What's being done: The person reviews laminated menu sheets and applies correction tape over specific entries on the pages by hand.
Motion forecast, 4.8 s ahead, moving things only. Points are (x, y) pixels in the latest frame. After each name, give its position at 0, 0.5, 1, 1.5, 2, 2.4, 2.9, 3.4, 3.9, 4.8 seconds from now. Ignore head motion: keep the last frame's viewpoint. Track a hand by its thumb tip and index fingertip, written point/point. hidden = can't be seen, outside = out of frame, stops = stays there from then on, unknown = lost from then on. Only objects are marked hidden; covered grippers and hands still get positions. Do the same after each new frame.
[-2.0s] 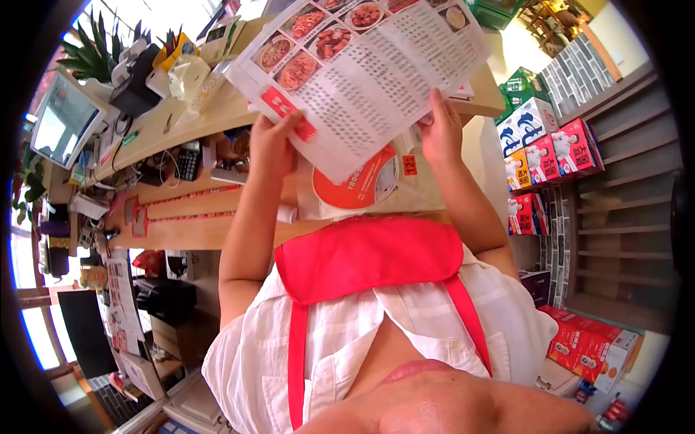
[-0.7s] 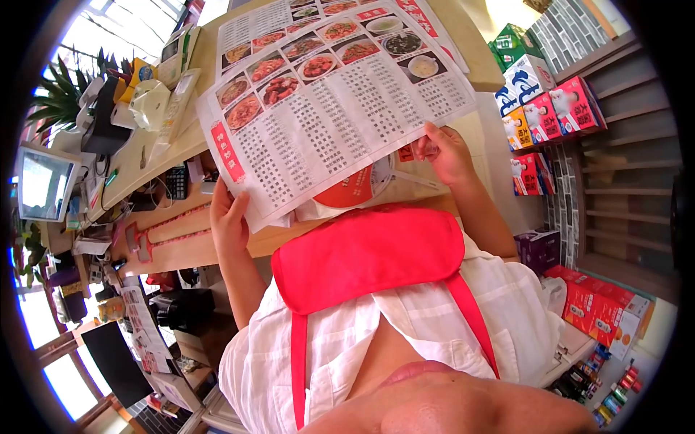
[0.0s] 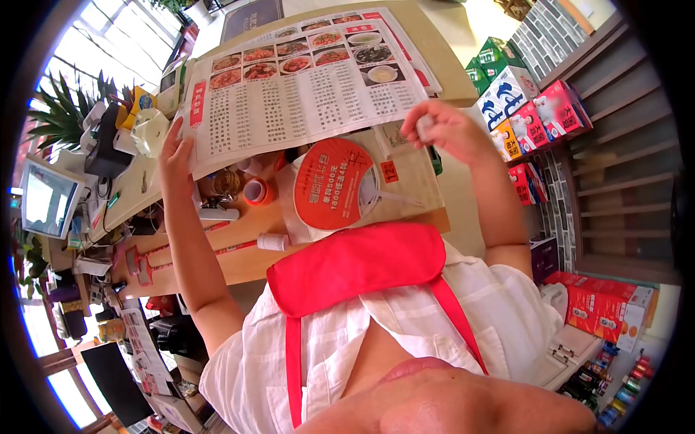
laminated menu sheet: (301, 93) (305, 90) (305, 91) (314, 71) (311, 73) (311, 73) (302, 67) stops
small white folded wipe: (425, 126) (470, 37) (450, 37) (439, 53) (437, 51) (433, 49) (435, 52) (446, 57) (452, 54) hidden
left hand: (189, 138)/(182, 121) (196, 137)/(190, 121) (199, 139)/(193, 123) (208, 118)/(202, 107) (218, 127)/(205, 111) (222, 126)/(210, 110) (224, 129)/(214, 112) (280, 200)/(274, 184) (281, 293)/(272, 281) (191, 384)/(183, 385)
right hand: (428, 133)/(410, 122) (472, 31)/(472, 24) (448, 32)/(443, 22) (431, 45)/(423, 41) (428, 44)/(422, 40) (424, 39)/(419, 35) (426, 43)/(420, 36) (444, 49)/(438, 39) (449, 48)/(442, 38) (360, 128)/(356, 126)

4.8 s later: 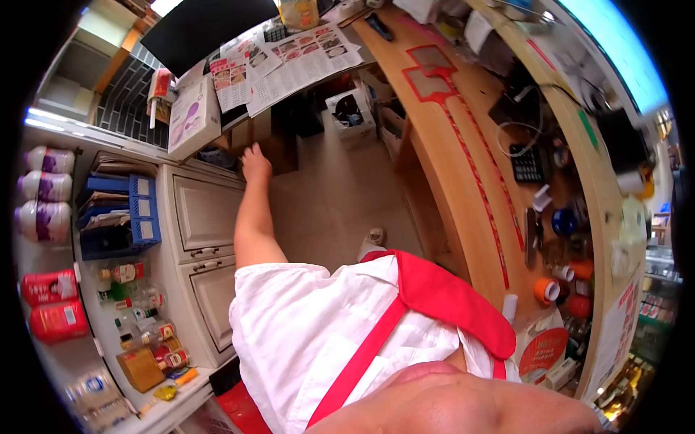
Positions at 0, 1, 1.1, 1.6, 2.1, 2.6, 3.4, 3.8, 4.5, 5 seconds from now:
laminated menu sheet: (241, 69) (243, 54) (228, 36) (465, 57) (629, 276) (609, 367) (612, 347) (606, 353) (607, 366) (610, 366)
small white folded wipe: hidden hidden (571, 354) (564, 366) (555, 381) hidden hidden hidden hidden (595, 397)
left hand: (263, 159)/(256, 145) (217, 58)/(215, 56) (217, 47)/(218, 46) (420, 97)/(421, 58) unknown
right hand: (578, 387)/(579, 384) (583, 347)/(584, 344) (584, 346)/(585, 342) (534, 288)/(533, 279) (553, 390)/(563, 359) (561, 426)/(563, 417) (600, 391)/(598, 387) (597, 394)/(595, 391) (596, 402)/(596, 402) (593, 397)/(600, 391)

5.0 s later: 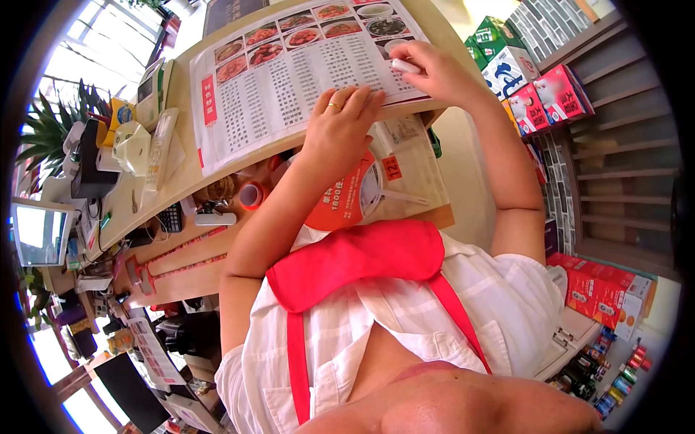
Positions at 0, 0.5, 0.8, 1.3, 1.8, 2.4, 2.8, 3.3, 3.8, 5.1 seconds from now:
small white folded wipe: (405, 66) (382, 75) (379, 66) (381, 71) (383, 65) (386, 81) (390, 85) (399, 71) (401, 61) (367, 37)
right hand: (405, 70)/(390, 56) (385, 77)/(379, 66) (384, 74)/(379, 63) (383, 73)/(379, 63) (385, 68)/(381, 58) (392, 87)/(386, 75) (393, 87)/(390, 76) (395, 78)/(393, 67) (399, 63)/(400, 52) (365, 40)/(365, 29)

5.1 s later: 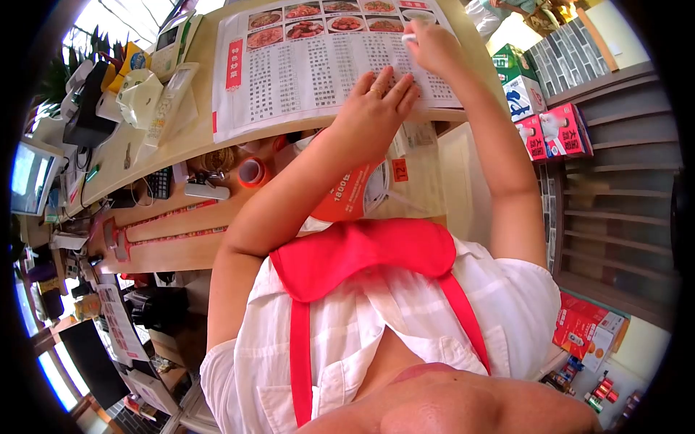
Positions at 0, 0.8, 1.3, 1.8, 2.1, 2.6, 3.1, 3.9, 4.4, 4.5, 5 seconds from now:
small white folded wipe: (409, 38) (406, 43) (409, 42) (406, 36) (407, 42) (412, 30) (357, 47) (352, 40) (350, 38) (354, 47) (348, 39)
right hand: (406, 40)/(409, 30) (404, 43)/(406, 32) (406, 44)/(407, 36) (407, 40)/(409, 34) (406, 42)/(407, 33) (413, 35)/(415, 27) (358, 44)/(357, 35) (352, 42)/(353, 32) (350, 40)/(350, 29) (356, 51)/(353, 41) (351, 42)/(346, 33)

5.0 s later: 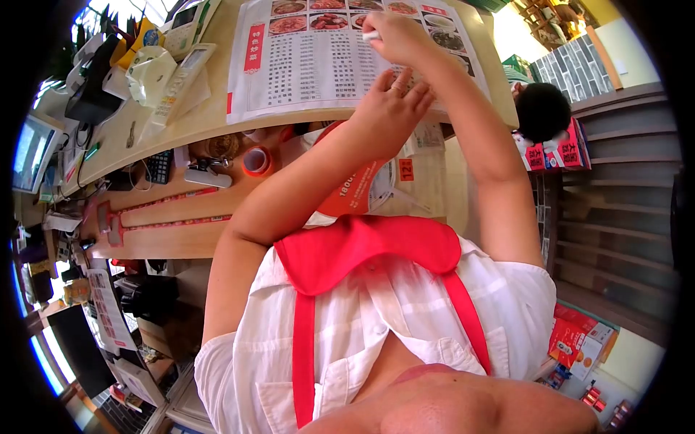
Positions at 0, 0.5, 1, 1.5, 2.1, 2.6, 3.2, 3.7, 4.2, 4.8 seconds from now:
small white folded wipe: (371, 36) (373, 28) (373, 33) (371, 39) (374, 34) (374, 38) (374, 35) (402, 43) (385, 58) (378, 55)
left hand: (398, 123)/(430, 89) (399, 123)/(431, 89) (399, 120)/(429, 87) (399, 120)/(429, 87) (397, 122)/(429, 87) (398, 122)/(428, 86) (398, 121)/(429, 87) (404, 130)/(431, 92) (366, 125)/(380, 88) (364, 127)/(382, 88)
right hand: (373, 39)/(370, 30) (373, 32)/(372, 21) (374, 31)/(371, 24) (372, 38)/(370, 29) (375, 34)/(373, 24) (374, 36)/(371, 27) (372, 34)/(370, 25) (397, 47)/(398, 37) (385, 62)/(386, 51) (381, 59)/(380, 48)

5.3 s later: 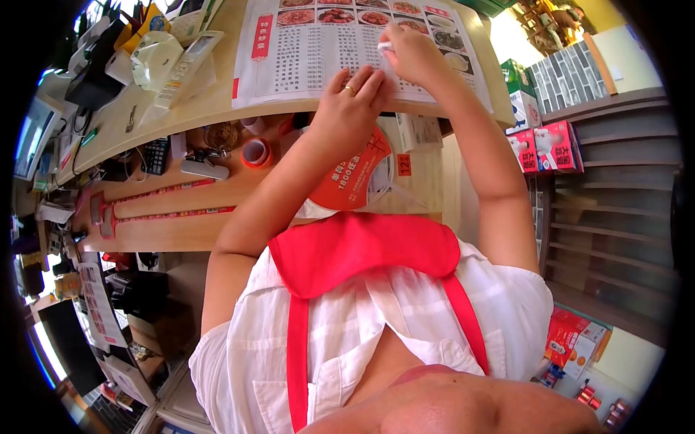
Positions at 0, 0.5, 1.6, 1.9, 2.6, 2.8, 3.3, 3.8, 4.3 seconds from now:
small white folded wipe: (384, 46) (381, 55) (388, 47) (394, 41) (326, 57) (325, 49) (325, 48) (327, 47) (351, 39)
left hand: (367, 120)/(388, 83) (367, 119)/(387, 80) (364, 121)/(387, 81) (365, 120)/(388, 81) (323, 124)/(327, 84) (322, 124)/(326, 82) (318, 125)/(327, 82) (317, 119)/(325, 81) (318, 123)/(331, 84)
right hand: (386, 52)/(386, 42) (384, 59)/(382, 47) (387, 53)/(388, 41) (394, 42)/(397, 33) (328, 57)/(327, 47) (329, 53)/(328, 42) (325, 52)/(327, 43) (325, 49)/(328, 38) (355, 39)/(361, 32)

